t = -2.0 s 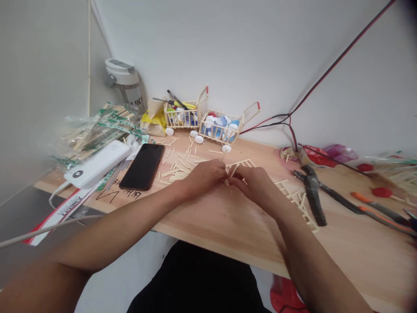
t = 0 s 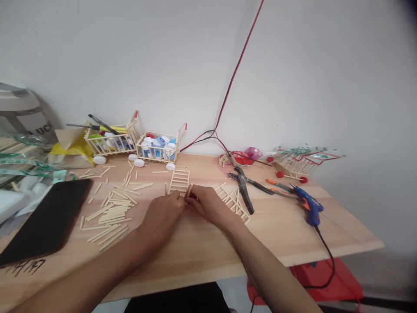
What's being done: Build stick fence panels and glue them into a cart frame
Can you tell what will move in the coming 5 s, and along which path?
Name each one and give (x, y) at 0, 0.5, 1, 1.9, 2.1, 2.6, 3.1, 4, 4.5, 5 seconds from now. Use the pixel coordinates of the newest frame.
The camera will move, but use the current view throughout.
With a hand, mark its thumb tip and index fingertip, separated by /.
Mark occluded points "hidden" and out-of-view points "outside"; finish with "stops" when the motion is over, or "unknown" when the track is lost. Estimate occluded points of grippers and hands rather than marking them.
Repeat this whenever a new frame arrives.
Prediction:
ladder-like stick fence panel: (179, 183) (180, 183) (180, 184) (178, 190) stops
left hand: (174, 206)/(179, 209) (175, 206)/(179, 209) (175, 207)/(178, 210) (161, 201)/(166, 200) (163, 202)/(165, 203) (162, 202)/(166, 203) (163, 202)/(166, 204) (165, 203)/(168, 206) stops

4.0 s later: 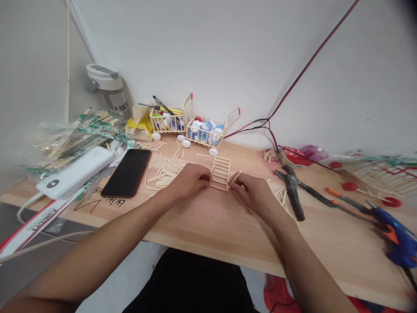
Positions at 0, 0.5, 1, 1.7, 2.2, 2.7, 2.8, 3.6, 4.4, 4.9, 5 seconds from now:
ladder-like stick fence panel: (220, 173) (221, 173) (221, 174) (220, 173) (221, 173) (221, 174) (221, 174) (222, 173) (228, 167) stops
short wooden stick: (235, 177) (236, 177) (235, 178) (234, 177) (234, 177) (234, 177) (234, 177) (235, 176) (243, 167) stops
left hand: (207, 182)/(210, 186) (209, 181)/(210, 186) (209, 182)/(209, 186) (209, 182)/(209, 186) (209, 182)/(209, 186) (209, 182)/(210, 186) (209, 182)/(209, 186) (208, 180)/(209, 185) (216, 175)/(216, 180) stops
right hand: (232, 184)/(230, 188) (232, 184)/(232, 189) (230, 185)/(232, 190) (230, 184)/(232, 190) (230, 184)/(233, 190) (230, 184)/(233, 190) (230, 183)/(233, 190) (230, 183)/(233, 188) (238, 175)/(240, 181) stops

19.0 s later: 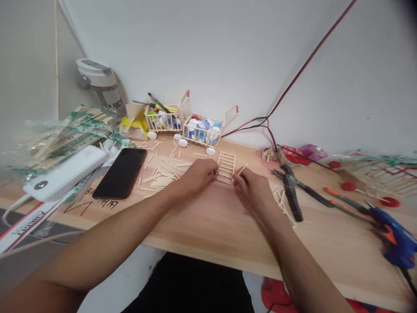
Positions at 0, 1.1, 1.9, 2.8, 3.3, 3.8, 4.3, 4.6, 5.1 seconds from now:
left hand: (214, 176)/(216, 180) (214, 176)/(216, 179) (212, 176)/(215, 180) (213, 176)/(215, 180) (213, 176)/(215, 180) (210, 176)/(215, 180) (210, 175)/(216, 176) (212, 174)/(215, 176) (224, 185)/(223, 187)

